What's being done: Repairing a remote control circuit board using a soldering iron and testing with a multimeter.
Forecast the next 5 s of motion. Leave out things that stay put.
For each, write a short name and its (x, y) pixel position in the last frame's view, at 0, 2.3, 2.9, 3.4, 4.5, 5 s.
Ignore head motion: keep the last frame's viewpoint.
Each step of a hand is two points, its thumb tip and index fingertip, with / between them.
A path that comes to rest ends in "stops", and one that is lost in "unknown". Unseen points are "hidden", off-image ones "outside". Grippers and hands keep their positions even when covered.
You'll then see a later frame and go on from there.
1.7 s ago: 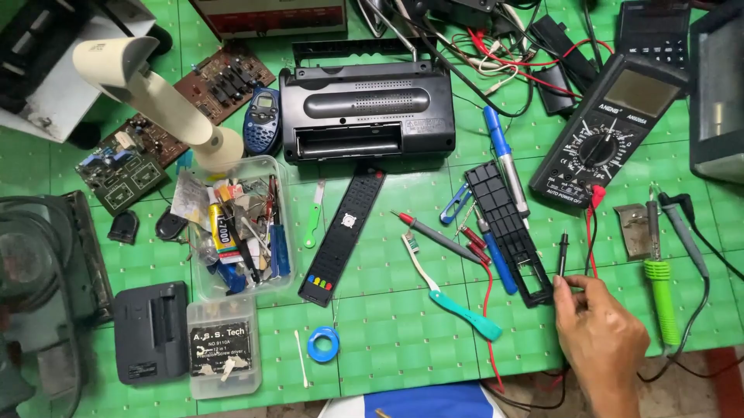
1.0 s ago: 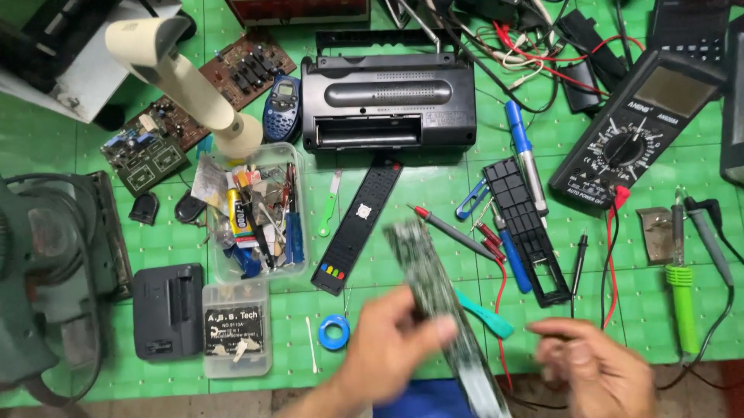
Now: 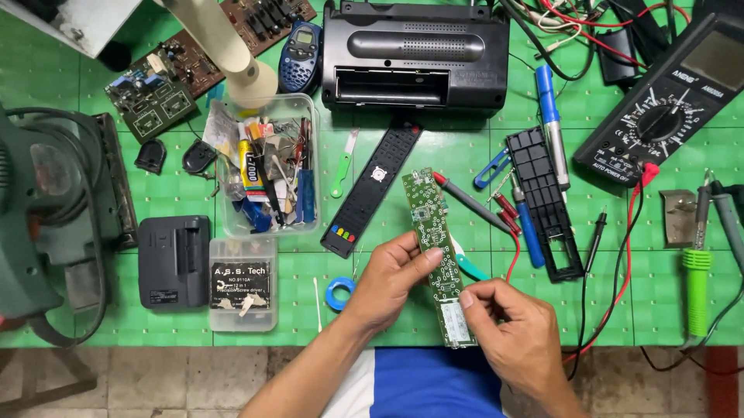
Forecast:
long green circuit board: (439, 258) (467, 349) (437, 256) (440, 260) hidden hidden
left hand: (439, 252)/(445, 250) (423, 375)/(437, 373) (439, 251)/(433, 258) (436, 250)/(447, 244) unknown
right hand: (467, 296)/(465, 306) (487, 302)/(481, 307) (460, 294)/(456, 299) (460, 297)/(457, 304) unknown

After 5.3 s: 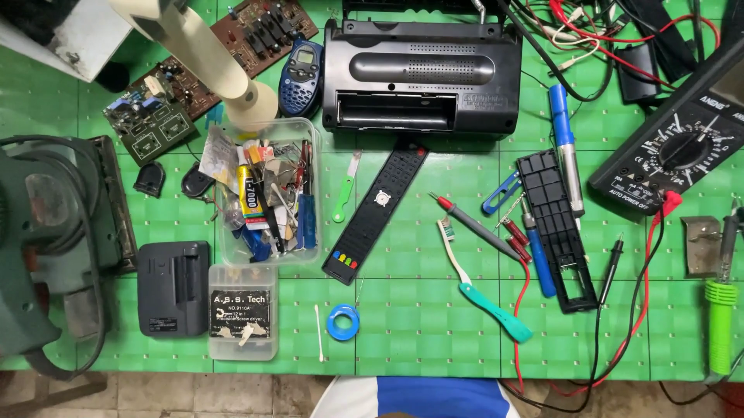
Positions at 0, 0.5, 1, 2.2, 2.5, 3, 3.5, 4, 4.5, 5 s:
long green circuit board: hidden (453, 289) (435, 282) (446, 263) (424, 293) (411, 283) (408, 272) (401, 274) stops
teal and white toothbrush: (472, 293) (472, 293) (472, 293) (472, 293) (472, 293) (472, 293) (472, 293) (472, 293) (471, 279) (516, 290)

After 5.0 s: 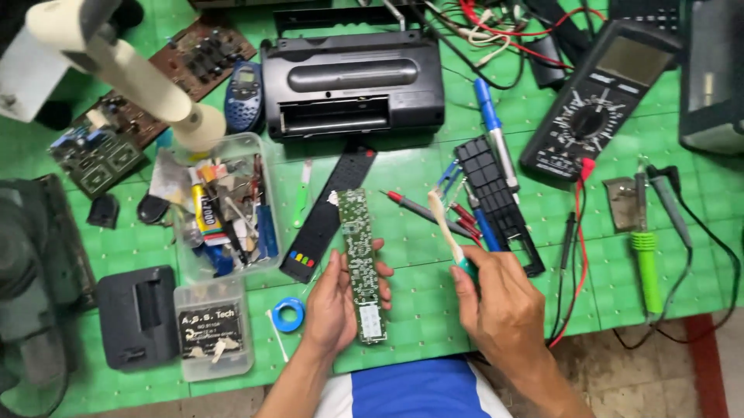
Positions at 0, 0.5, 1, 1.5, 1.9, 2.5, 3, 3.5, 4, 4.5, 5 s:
long green circuit board: (362, 265) (361, 266) (361, 266) (362, 266) (363, 265) (361, 263) (346, 259) (348, 258) (356, 264) (360, 273) (361, 277)
teal and white toothbrush: (460, 258) (556, 230) (550, 230) (541, 230) (537, 242) stops
black ribbed remote back cover: (498, 203) (498, 203) (498, 203) (498, 203) (496, 199) (509, 210) (433, 298) (446, 248) (442, 237) stops
left hand: (338, 252)/(381, 242) (337, 254)/(381, 242) (339, 253)/(382, 243) (338, 253)/(381, 243) (338, 253)/(381, 243) (332, 252)/(377, 240) (312, 253)/(362, 234) (313, 252)/(361, 230) (322, 257)/(368, 236) (326, 258)/(373, 242) (326, 259)/(376, 248)
right hand: (458, 266)/(465, 252) (552, 235)/(563, 226) (553, 234)/(559, 227) (515, 235)/(544, 218) (506, 237)/(528, 211) (523, 246)/(533, 238) (456, 311)/(456, 314) (462, 265)/(466, 267) (454, 258)/(465, 246) (448, 258)/(459, 250) (447, 258)/(459, 250)

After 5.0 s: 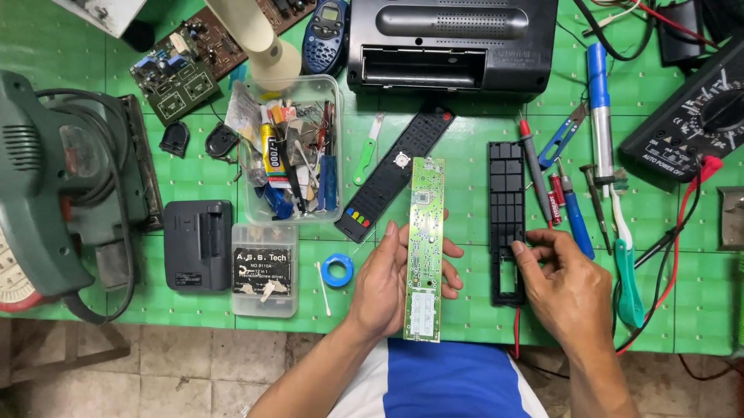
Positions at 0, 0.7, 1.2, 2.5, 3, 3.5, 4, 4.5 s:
long green circuit board: (424, 250) (418, 261) (436, 260) (440, 254) stops
green-handled soldering iron: outside outside outside hidden hidden hidden outside (743, 341)
small green folding knife: (367, 150) (367, 150) (367, 150) (367, 150) (367, 150) (375, 119) (406, 151) (715, 262)
left hand: (393, 225)/(445, 222) (413, 251)/(427, 253) (429, 255)/(416, 222) (326, 264)/(322, 251) (374, 164)/(371, 150) (366, 152)/(370, 152) (392, 170)/(392, 160) (672, 264)/(665, 245)
right hand: (517, 246)/(530, 240) (623, 283)/(635, 271) outside unknown

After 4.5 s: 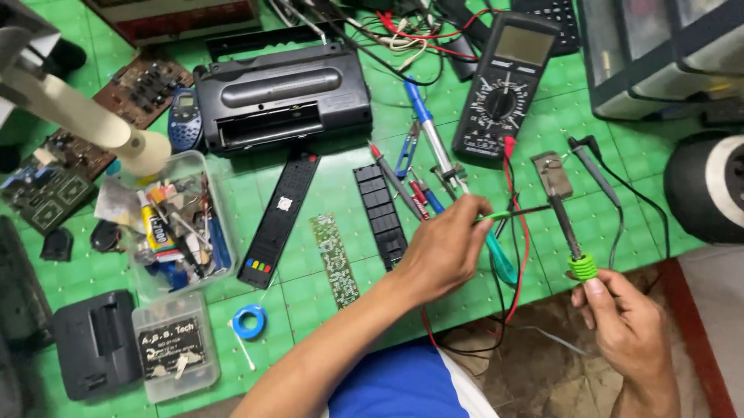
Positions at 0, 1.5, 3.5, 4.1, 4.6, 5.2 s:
long green circuit board: (337, 267) (337, 267) (337, 267) (337, 267) (332, 266) (325, 285)
green-handled soldering iron: (582, 268) (634, 305) (531, 213) (536, 225) (523, 235) (507, 248)
small green folding knife: (508, 214) (563, 182) (466, 208) (457, 208) (326, 284) (301, 302)
left hand: (486, 225)/(479, 212) (547, 200)/(548, 194) (478, 251)/(488, 247) (468, 251)/(467, 251) (360, 287)/(325, 271) (314, 316)/(304, 282)
right hand: (591, 280)/(578, 290) (642, 317)/(610, 324) (527, 321)/(527, 295) (548, 257)/(537, 252) unknown

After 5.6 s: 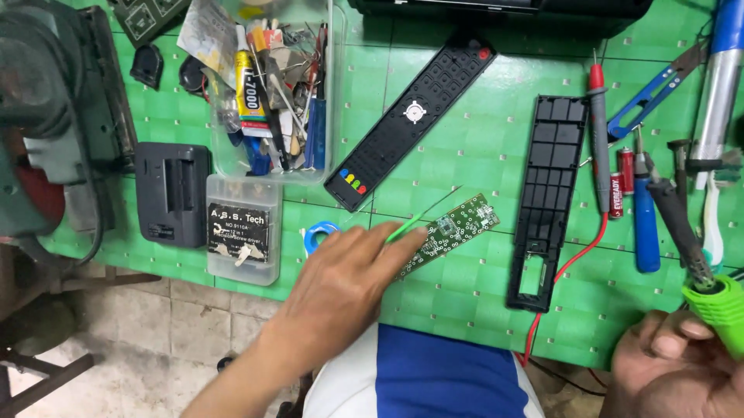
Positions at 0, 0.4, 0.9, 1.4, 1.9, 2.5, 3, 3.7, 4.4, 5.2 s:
long green circuit board: (434, 242) (434, 242) (434, 242) (434, 242) (434, 242) (434, 242) (431, 245) (412, 257) stops
black ribbed remote back cover: (546, 203) (546, 203) (546, 203) (546, 203) (546, 203) (566, 191) (561, 198) stops
green-handled soldering iron: (714, 302) (691, 291) (688, 291) (595, 327) (521, 307) (571, 289) (552, 291) (551, 312) (582, 353) (578, 350)
small green folding knife: (413, 221) (438, 169) stops
blue solder wire spool: (320, 236) (322, 238) (325, 241) (327, 244) (332, 254) (369, 270) (361, 284) (349, 304) (400, 324) hidden
left hand: (364, 264)/(417, 229) (411, 182)/(394, 182) (350, 242)/(332, 218) (344, 232)/(331, 217) (354, 247)/(338, 231) (410, 258)/(379, 226) (422, 273)/(408, 224) (396, 291)/(381, 270) (431, 314)/(420, 293) (417, 293)/(416, 287)
right hand: outside/(713, 334) (730, 354)/(709, 324) (717, 349)/(697, 322) (650, 390)/(639, 346) (570, 360)/(553, 325) (615, 343)/(601, 308) (599, 341)/(584, 308) (601, 364)/(584, 327) (623, 387)/(612, 362) (639, 383)/(616, 358)

